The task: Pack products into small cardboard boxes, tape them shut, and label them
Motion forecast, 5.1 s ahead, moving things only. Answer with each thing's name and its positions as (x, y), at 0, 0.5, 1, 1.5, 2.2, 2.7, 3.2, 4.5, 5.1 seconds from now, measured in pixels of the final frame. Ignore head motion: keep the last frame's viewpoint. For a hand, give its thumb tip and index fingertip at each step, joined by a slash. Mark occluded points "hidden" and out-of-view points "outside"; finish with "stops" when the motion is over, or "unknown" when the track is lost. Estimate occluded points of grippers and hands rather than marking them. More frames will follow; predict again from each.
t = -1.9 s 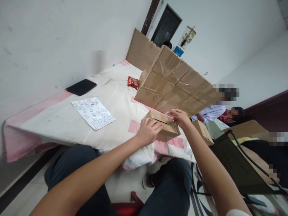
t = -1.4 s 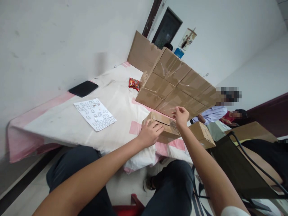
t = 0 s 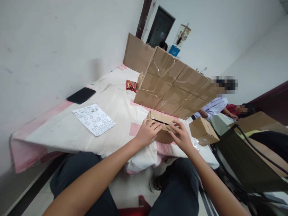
left hand: (157, 133)/(162, 127) (157, 127)/(159, 121) (167, 118)/(164, 114) (167, 118)/(164, 112) (166, 110)/(157, 109) (163, 115)/(157, 114) (163, 114)/(159, 114) (165, 109)/(159, 110) (159, 111)/(153, 110)
right hand: (171, 131)/(168, 125) (179, 124)/(175, 118) (177, 125)/(174, 118) (179, 125)/(175, 119) (177, 125)/(175, 120) (177, 124)/(174, 122) (178, 124)/(175, 124) (179, 124)/(174, 121) (176, 148)/(184, 126)

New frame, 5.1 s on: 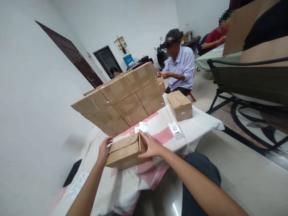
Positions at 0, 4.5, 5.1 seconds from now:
small cardboard box with torn seam: (126, 152) (181, 102) (181, 102)
left hand: (114, 138)/(114, 138) (130, 152)/(129, 151) (130, 153)/(129, 151)
right hand: (140, 160)/(140, 130) (181, 109)/(198, 103) unknown

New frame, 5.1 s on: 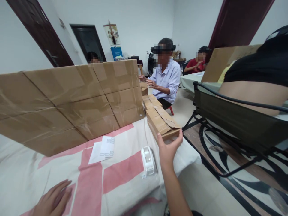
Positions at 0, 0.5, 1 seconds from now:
small cardboard box with torn seam: (163, 124) (163, 124) (149, 130)

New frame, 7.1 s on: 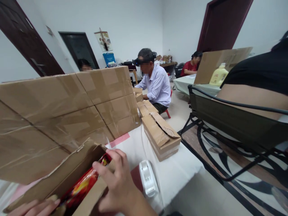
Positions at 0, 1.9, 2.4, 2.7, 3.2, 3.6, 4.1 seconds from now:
long cardboard box with loose flaps: (72, 183) (81, 187) (75, 188) stops
white tape dispenser: (148, 178) (148, 178) (147, 179) (145, 178) (147, 180) (147, 178) (144, 173)
right hand: (95, 195)/(94, 166) (148, 150)/(147, 143) (161, 154)/(157, 159) (156, 156)/(154, 166) (146, 158)/(150, 168) (145, 166)/(151, 174) (145, 185)/(152, 198)

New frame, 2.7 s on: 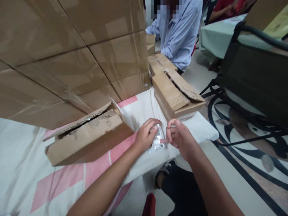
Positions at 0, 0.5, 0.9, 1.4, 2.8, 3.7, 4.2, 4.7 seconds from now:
white tape dispenser: (158, 138) (161, 141) (159, 138) (156, 134) (151, 128) (151, 129) (154, 132) (154, 130)
left hand: (158, 127)/(162, 124) (163, 149)/(163, 123) (163, 145)/(160, 123) (159, 136)/(156, 121) (162, 141)/(164, 137) (163, 156)/(168, 147) (156, 136)/(156, 127) (156, 132)/(154, 118)
right hand: (174, 120)/(168, 129) (162, 121)/(164, 131) (160, 128)/(166, 136) (160, 145)/(166, 156) (164, 136)/(169, 138) (160, 140)/(160, 146) stops

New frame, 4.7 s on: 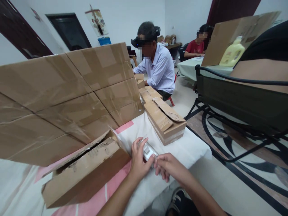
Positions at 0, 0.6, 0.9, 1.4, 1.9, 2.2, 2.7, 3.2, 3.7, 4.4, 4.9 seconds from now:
left hand: (152, 153)/(148, 140) (152, 154)/(146, 138) (152, 154)/(145, 138) (151, 155)/(143, 138) (150, 155)/(144, 139) (152, 155)/(143, 139) stops

